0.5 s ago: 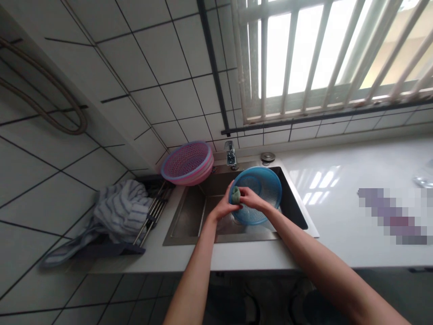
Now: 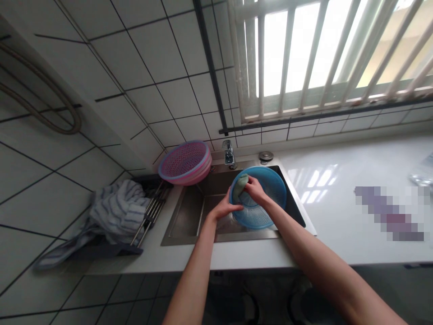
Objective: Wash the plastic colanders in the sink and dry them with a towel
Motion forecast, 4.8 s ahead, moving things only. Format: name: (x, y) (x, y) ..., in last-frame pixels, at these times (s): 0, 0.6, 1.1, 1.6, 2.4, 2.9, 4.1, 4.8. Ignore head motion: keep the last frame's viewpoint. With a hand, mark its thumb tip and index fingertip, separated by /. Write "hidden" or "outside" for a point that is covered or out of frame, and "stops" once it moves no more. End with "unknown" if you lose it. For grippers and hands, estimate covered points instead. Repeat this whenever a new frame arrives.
green sponge: (240, 186) (242, 184) (237, 188) (233, 201) (237, 188) (232, 192) (242, 183) (240, 183)
left hand: (243, 208)/(240, 187) (244, 205)/(240, 187) (230, 187)/(235, 184) (232, 189)/(236, 184) (243, 197)/(237, 180) (244, 203)/(235, 180) stops
right hand: (238, 189)/(237, 188) (243, 184)/(241, 184) (237, 190)/(235, 190) (236, 202)/(231, 201) (239, 190)/(236, 189) (236, 193)/(231, 192) (244, 186)/(241, 186) (240, 183)/(238, 182)

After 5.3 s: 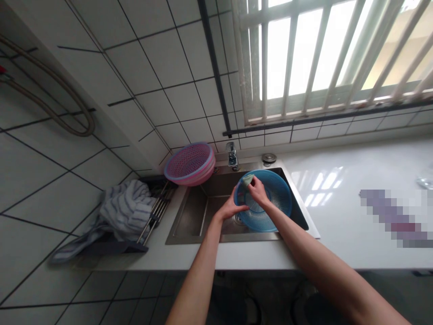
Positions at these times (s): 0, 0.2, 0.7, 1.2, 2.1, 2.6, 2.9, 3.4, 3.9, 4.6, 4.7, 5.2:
blue plastic colander: (263, 200) (261, 200) (259, 201) (257, 190) (260, 197) (261, 201) (260, 198) (261, 198) (262, 197) (260, 197) (261, 196) (261, 200)
green sponge: (246, 183) (240, 189) (241, 187) (236, 193) (235, 198) (236, 199) (237, 201) (241, 190) (244, 183) (239, 190) (245, 182) (239, 192)
left hand: (249, 207)/(241, 182) (245, 203)/(238, 185) (247, 203)/(239, 185) (245, 202)/(235, 186) (247, 210)/(243, 193) (246, 211)/(242, 192) (247, 214)/(244, 194) (247, 209)/(241, 186) stops
right hand: (247, 183)/(245, 183) (242, 190)/(238, 189) (244, 187)/(242, 187) (238, 197)/(234, 197) (239, 202)/(235, 202) (239, 203)/(236, 202) (240, 206)/(236, 204) (241, 194)/(237, 190) (245, 185)/(244, 181) (239, 193)/(236, 187) (243, 187)/(242, 180) (241, 194)/(237, 192)

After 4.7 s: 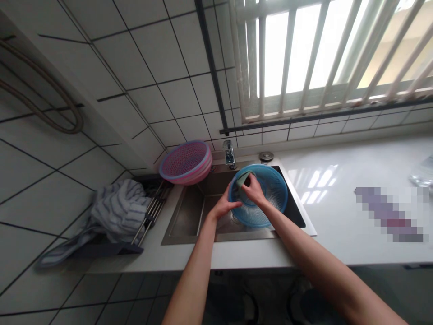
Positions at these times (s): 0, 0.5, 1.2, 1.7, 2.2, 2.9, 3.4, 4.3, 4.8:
green sponge: (242, 181) (236, 190) (238, 185) (235, 190) (234, 193) (245, 182) (241, 186) (240, 191) (242, 184)
right hand: (240, 185)/(240, 179) (238, 192)/(235, 191) (239, 188)/(236, 185) (239, 191)/(236, 190) (236, 196)/(233, 194) (244, 183)/(243, 182) (243, 187)/(239, 185) (243, 194)/(239, 193) (244, 184)/(242, 184)

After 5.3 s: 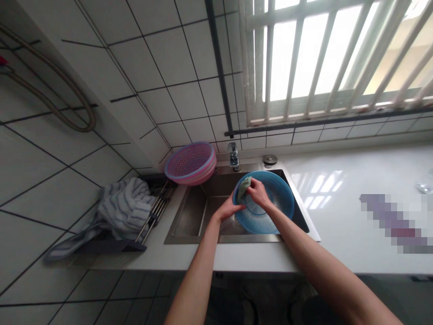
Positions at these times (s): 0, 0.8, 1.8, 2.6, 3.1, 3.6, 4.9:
green sponge: (244, 187) (239, 194) (246, 184) (239, 196) (239, 189) (247, 182) (237, 192)
right hand: (246, 188)/(244, 187) (240, 196)/(238, 195) (248, 187)/(246, 186) (241, 195)/(242, 197) (241, 192)/(239, 192) (245, 185)/(244, 186) (239, 195)/(239, 194)

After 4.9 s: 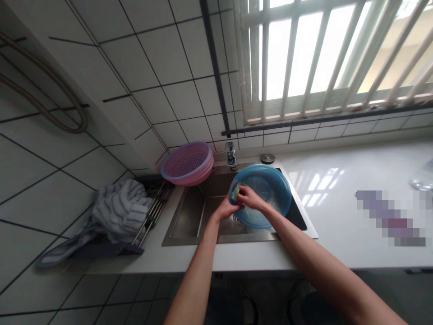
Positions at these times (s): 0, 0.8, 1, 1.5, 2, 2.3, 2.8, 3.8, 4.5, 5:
green sponge: (235, 191) (237, 191) (248, 182) (248, 183) (237, 191) (235, 196) (238, 191) (236, 196) (247, 180) (239, 190)
right hand: (238, 194)/(237, 194) (240, 194)/(238, 194) (248, 183)/(246, 183) (247, 180)/(246, 181) (239, 191)/(238, 192) (236, 197)/(236, 198) (241, 191)/(240, 193) (240, 198)/(238, 199) (247, 181)/(247, 184) (237, 192)/(237, 193)

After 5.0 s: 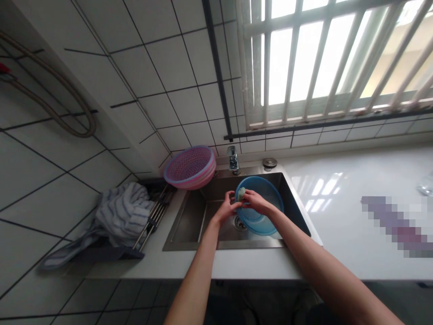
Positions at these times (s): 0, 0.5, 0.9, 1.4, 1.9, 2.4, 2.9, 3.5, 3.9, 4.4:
blue plastic colander: (260, 205) (261, 200) (260, 206) (264, 203) (264, 203) (259, 203) (258, 208) (257, 193) (263, 204) (262, 205)
green sponge: (242, 194) (243, 190) (244, 192) (253, 185) (254, 185) (235, 202) (235, 204) (241, 193) (251, 186) (245, 190)
left hand: (243, 204)/(237, 193) (245, 207)/(238, 188) (246, 211)/(242, 187) (248, 212)/(245, 192) (251, 212)/(245, 187) (246, 213)/(242, 195) (245, 215)/(243, 193) (245, 206)/(236, 188) (247, 214)/(245, 193) (245, 215)/(244, 196)
right hand: (239, 196)/(239, 197) (241, 192)/(240, 193) (244, 190)/(244, 193) (248, 184)/(248, 187) (252, 181)/(252, 184) (236, 206)/(237, 208) (237, 206)/(237, 208) (238, 199)/(238, 201) (247, 187)/(247, 189) (244, 192)/(243, 194)

